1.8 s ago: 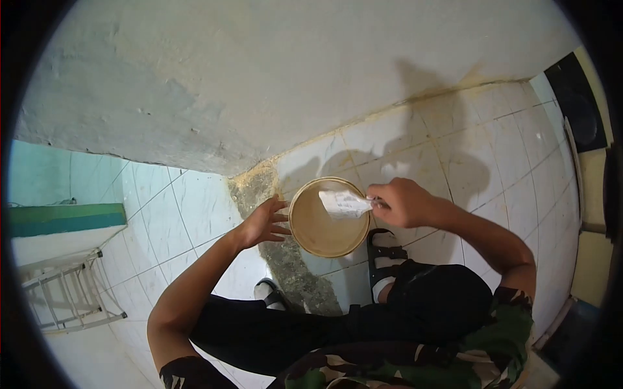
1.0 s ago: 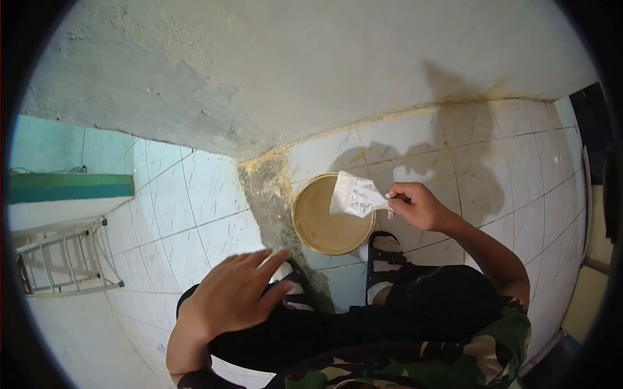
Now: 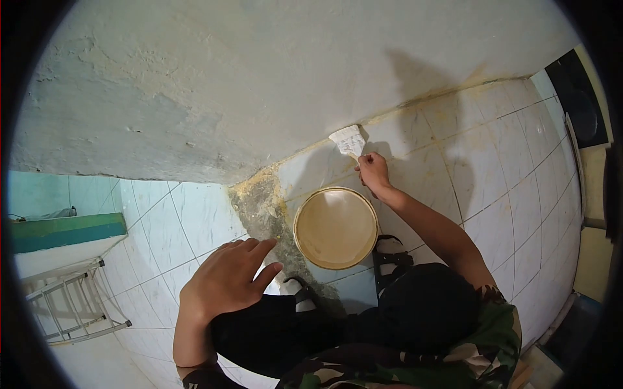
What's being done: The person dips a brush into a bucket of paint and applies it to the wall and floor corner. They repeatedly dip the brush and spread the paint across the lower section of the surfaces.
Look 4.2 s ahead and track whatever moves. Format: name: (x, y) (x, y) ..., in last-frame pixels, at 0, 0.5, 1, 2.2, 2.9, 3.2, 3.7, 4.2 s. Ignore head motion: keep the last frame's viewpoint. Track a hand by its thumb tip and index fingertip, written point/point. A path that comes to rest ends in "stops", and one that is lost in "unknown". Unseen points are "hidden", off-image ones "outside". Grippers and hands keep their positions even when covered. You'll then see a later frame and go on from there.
wide white paint brush: (351, 145) (358, 121) (362, 146) (358, 115) (345, 149) (341, 137) (351, 152) (332, 148)
left hand: (279, 265)/(270, 241) (280, 274)/(271, 249) (276, 273)/(267, 248) (271, 273)/(267, 244) (268, 273)/(265, 246) (268, 273)/(265, 247) (264, 273)/(261, 248) (261, 274)/(258, 248)
right hand: (359, 157)/(360, 160) (367, 135)/(368, 141) (369, 160)/(370, 166) (370, 142)/(371, 148) (350, 159)/(353, 162) (349, 148)/(352, 151) (361, 163)/(363, 166) (336, 156)/(337, 159)

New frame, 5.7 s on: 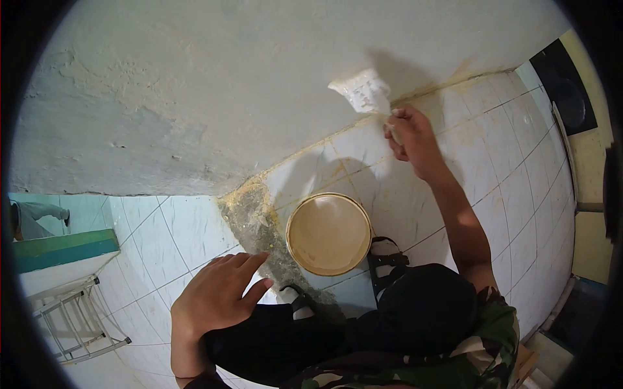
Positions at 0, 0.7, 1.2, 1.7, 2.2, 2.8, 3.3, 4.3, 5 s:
wide white paint brush: (370, 97) (366, 134) (372, 111) (382, 126) (370, 133) (396, 82) (371, 122) (370, 119) outside
left hand: (269, 281)/(262, 256) (279, 272)/(270, 247) (277, 277)/(270, 251) (280, 274)/(271, 249) (279, 270)/(270, 246) (282, 272)/(274, 248) (281, 273)/(272, 248) (277, 280)/(269, 255) (277, 305)/(269, 276)
right hand: (391, 120)/(395, 122) (374, 152)/(376, 142) (382, 128)/(386, 121) (391, 145)/(394, 137) (375, 150)/(378, 140) (410, 111)/(413, 98) (378, 139)/(380, 130) (377, 144)/(376, 129) (457, 27)/(448, 6)

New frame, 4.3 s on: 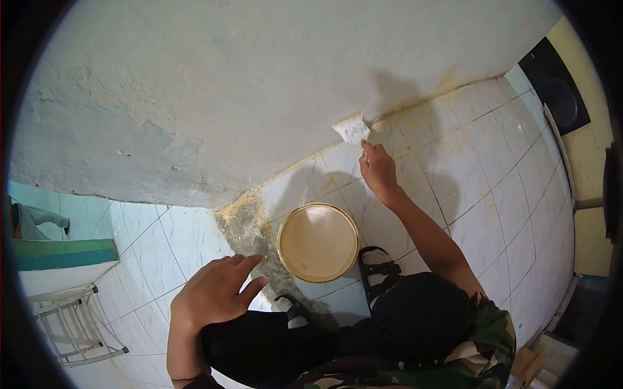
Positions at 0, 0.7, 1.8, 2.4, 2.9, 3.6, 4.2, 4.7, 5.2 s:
wide white paint brush: (355, 132) outside (326, 99) (342, 63) (364, 146) (404, 45) (370, 84) (333, 209) (309, 233)
left hand: (264, 280)/(258, 258) (263, 303)/(258, 277) (254, 301)/(247, 276) (256, 302)/(247, 277) (279, 279)/(269, 255) (287, 261)/(274, 243) (280, 276)/(268, 253) (266, 304)/(258, 279) (243, 315)/(239, 292)
right hand: (363, 156)/(362, 142) (401, 38)/(394, 21) (349, 107)/(349, 110) (354, 105)/(352, 84) (371, 168)/(372, 156) (426, 69)/(427, 62) (378, 120)/(379, 100) (373, 210)/(363, 199) (324, 246)/(321, 244)

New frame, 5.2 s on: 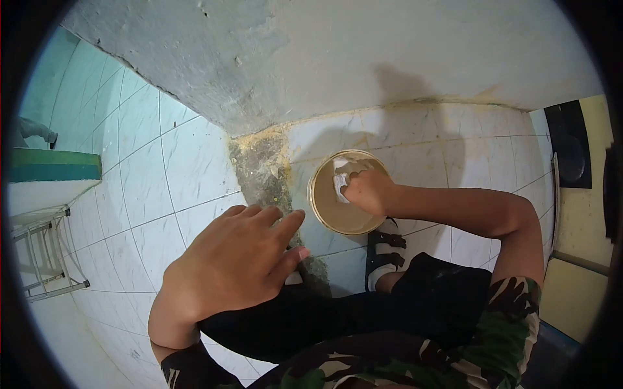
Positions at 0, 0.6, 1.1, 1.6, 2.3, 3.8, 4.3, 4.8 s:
wide white paint brush: (345, 182) (348, 189) (384, 188) (392, 186) (399, 182) (420, 112) (471, 87) (413, 118)
left hand: (298, 250)/(291, 221) (298, 245)/(297, 210) (313, 230)/(304, 201) (333, 220)/(321, 193) (333, 219)/(321, 192) (335, 189)/(319, 174) (335, 196)/(321, 177) (332, 191)/(317, 173)
right hand: (357, 199)/(353, 196) (371, 197)/(366, 189) (411, 189)/(411, 185) (417, 191)/(416, 189) (425, 182)/(422, 186) (425, 123)/(422, 128) (479, 109)/(475, 113) (418, 129)/(415, 135)

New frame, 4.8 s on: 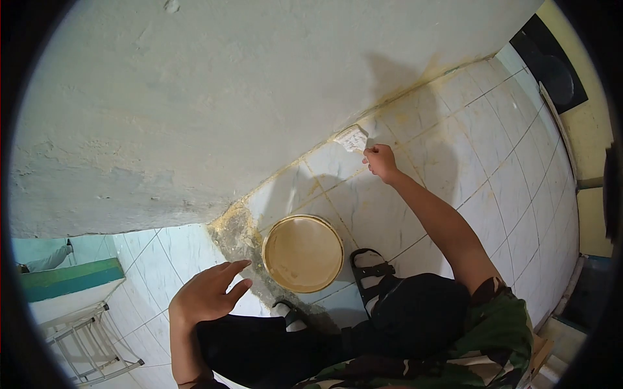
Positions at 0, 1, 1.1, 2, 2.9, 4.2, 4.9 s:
wide white paint brush: (355, 141) (361, 124) (357, 139) (367, 33) (352, 111) outside (377, 128)
left hand: (250, 282)/(245, 263) (246, 286)/(242, 266) (246, 287)/(242, 267) (245, 294)/(240, 272) (246, 289)/(242, 270) (251, 282)/(245, 265) (248, 284)/(242, 266)
right hand: (365, 151)/(365, 158) (377, 142)/(375, 147) (369, 154)/(368, 159) (399, 61)/(394, 73) (363, 130)/(365, 135) outside/(432, 3) (385, 137)/(386, 143)

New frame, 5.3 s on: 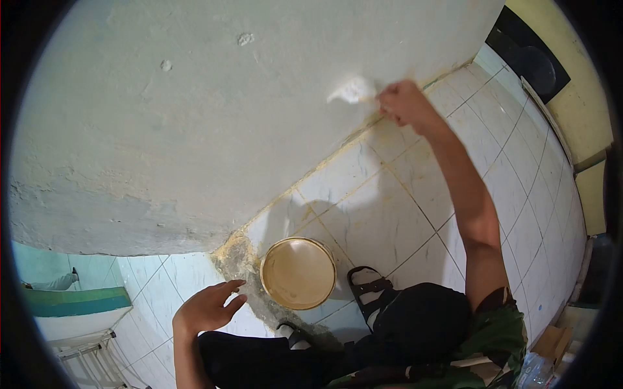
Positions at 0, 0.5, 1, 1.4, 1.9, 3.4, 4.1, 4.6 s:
wide white paint brush: (358, 91) (371, 25) (356, 143) (360, 150) (360, 125) (290, 269) (289, 275) (295, 273)
left hand: (245, 296)/(241, 284) (244, 298)/(241, 286) (247, 284)/(243, 275) (244, 284)/(242, 275) (243, 289)/(240, 279) (228, 326)/(224, 308) (202, 363)/(206, 361) (195, 368)/(198, 365)
right hand: (378, 96)/(382, 105) (385, 41)/(382, 47) (365, 153)/(366, 157) (369, 159)/(370, 163) (372, 133)/(375, 139) (302, 274)/(298, 271) (304, 278)/(296, 276) (313, 279)/(308, 276)

